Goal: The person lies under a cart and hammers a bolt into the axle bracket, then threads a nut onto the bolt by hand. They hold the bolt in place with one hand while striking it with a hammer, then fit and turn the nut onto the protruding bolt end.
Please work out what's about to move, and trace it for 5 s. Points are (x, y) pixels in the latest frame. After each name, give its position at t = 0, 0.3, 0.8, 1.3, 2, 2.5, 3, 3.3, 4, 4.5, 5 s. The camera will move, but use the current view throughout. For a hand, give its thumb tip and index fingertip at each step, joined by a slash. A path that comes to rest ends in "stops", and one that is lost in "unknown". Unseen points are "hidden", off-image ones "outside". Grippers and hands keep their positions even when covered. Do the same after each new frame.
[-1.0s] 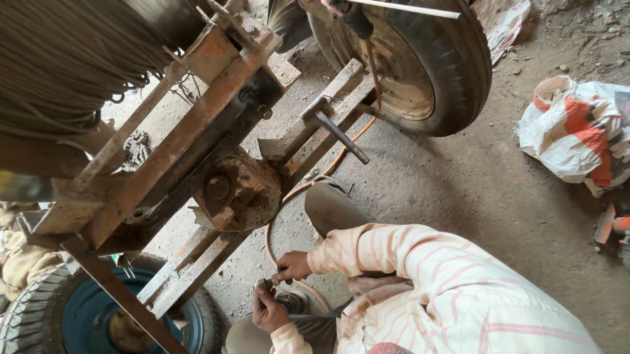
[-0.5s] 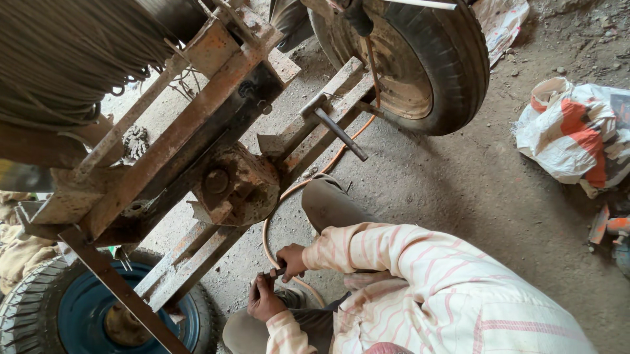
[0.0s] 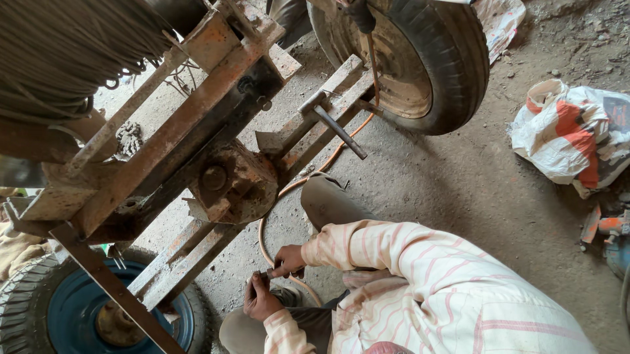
left hand: (253, 277)/(258, 273) (253, 277)/(258, 273) (254, 276)/(258, 272) (254, 276)/(260, 273) (254, 276)/(261, 273) (257, 276)/(263, 273) (259, 275)/(264, 271) (258, 275)/(263, 272) (259, 275)/(244, 280) (260, 274)/(243, 279) (261, 276)/(250, 276)

